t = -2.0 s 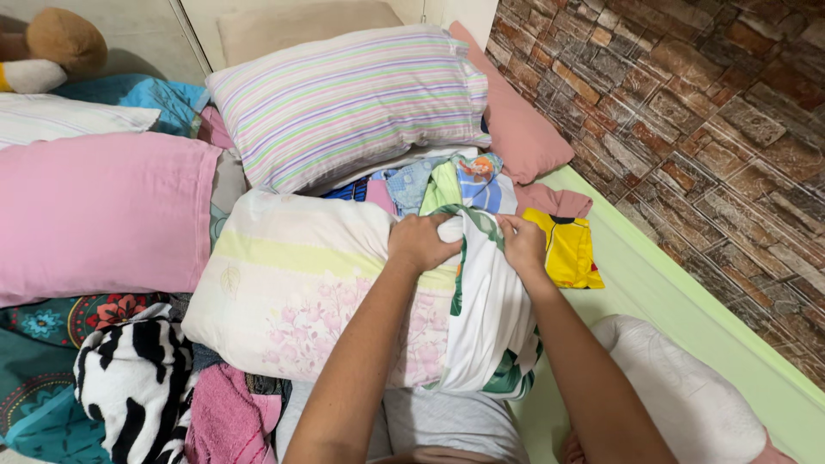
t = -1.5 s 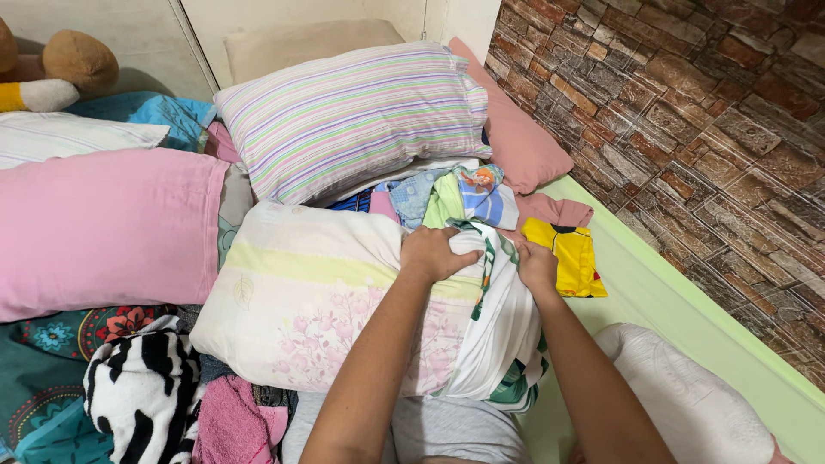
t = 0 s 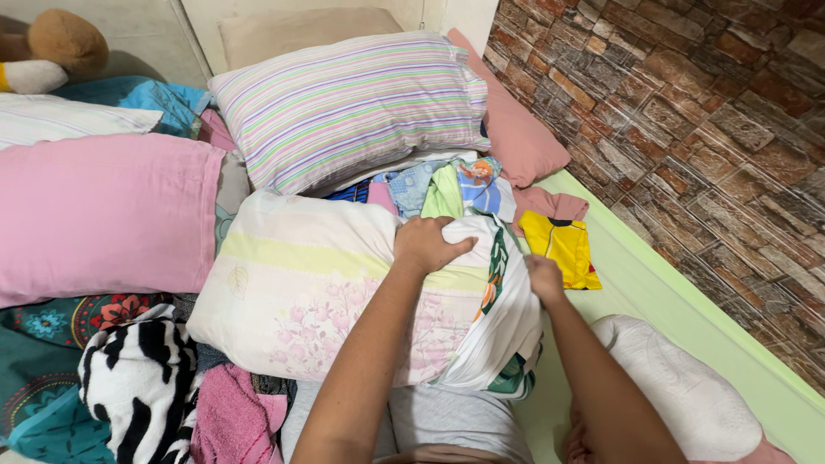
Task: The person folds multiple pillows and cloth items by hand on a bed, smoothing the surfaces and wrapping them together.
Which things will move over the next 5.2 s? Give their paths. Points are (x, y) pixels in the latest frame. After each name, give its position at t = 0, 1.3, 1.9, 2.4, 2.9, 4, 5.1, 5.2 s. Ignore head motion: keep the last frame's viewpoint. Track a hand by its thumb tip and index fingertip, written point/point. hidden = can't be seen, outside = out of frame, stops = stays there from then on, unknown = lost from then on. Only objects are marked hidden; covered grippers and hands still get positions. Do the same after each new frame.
white pillow with pink floral print and yellow stripe: (346, 293) (345, 280) (355, 297) (357, 295) (358, 291) (371, 297) (377, 253) (383, 244)
white pillowcase with green leaf print: (500, 313) (512, 289) (550, 300) (554, 306) (547, 309) (548, 336) (616, 369) (628, 378)
left hand: (476, 244)/(448, 224) (339, 227)/(326, 238) (382, 212)/(368, 230) (385, 210)/(371, 228) (387, 211)/(372, 231) (402, 216)/(386, 231) (474, 233)/(457, 192) (461, 229)/(444, 191)
right hand: (524, 254)/(522, 253) (550, 260)/(531, 234) (455, 276)/(488, 218) (495, 257)/(491, 232) (525, 263)/(523, 238) (573, 265)/(571, 243) (717, 340)/(696, 333) (757, 356)/(732, 342)

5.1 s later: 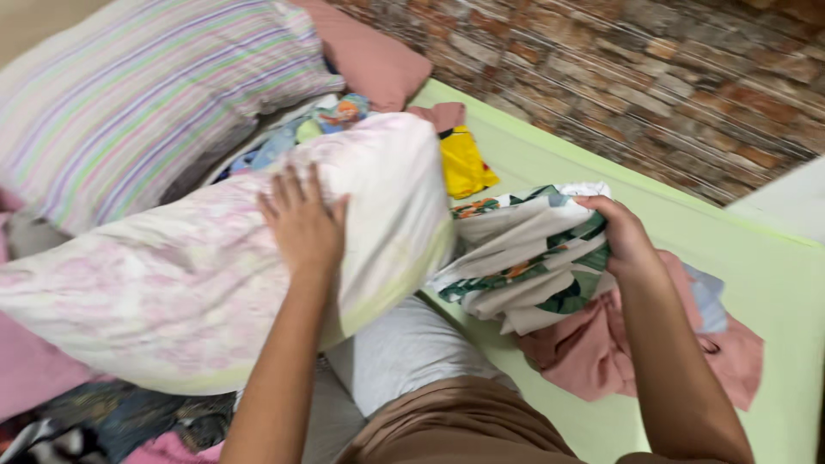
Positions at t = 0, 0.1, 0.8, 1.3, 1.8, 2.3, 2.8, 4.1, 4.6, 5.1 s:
white pillow with pink floral print and yellow stripe: (251, 264) (256, 250) (255, 236) (262, 231) (283, 226) (276, 243) (300, 368) (293, 355) (300, 369) (312, 329)
white pillowcase with green leaf print: (528, 258) (539, 261) (570, 275) (551, 240) stops
left hand: (346, 198)/(308, 162) (333, 198)/(297, 166) (320, 229)/(292, 204) (238, 244)/(199, 225) (204, 186)/(162, 171) (174, 225)/(176, 235) outside (245, 294)/(232, 274) (259, 263)/(258, 267) (269, 246)/(253, 250)
right hand: (588, 201)/(572, 201) (619, 201)/(599, 197) (528, 206)/(551, 179) (317, 254)/(298, 216) (291, 160)/(301, 145) (299, 197)/(318, 175) (336, 363)/(315, 354) (327, 274)/(313, 243) (287, 278)/(286, 269) (279, 251)/(285, 254)

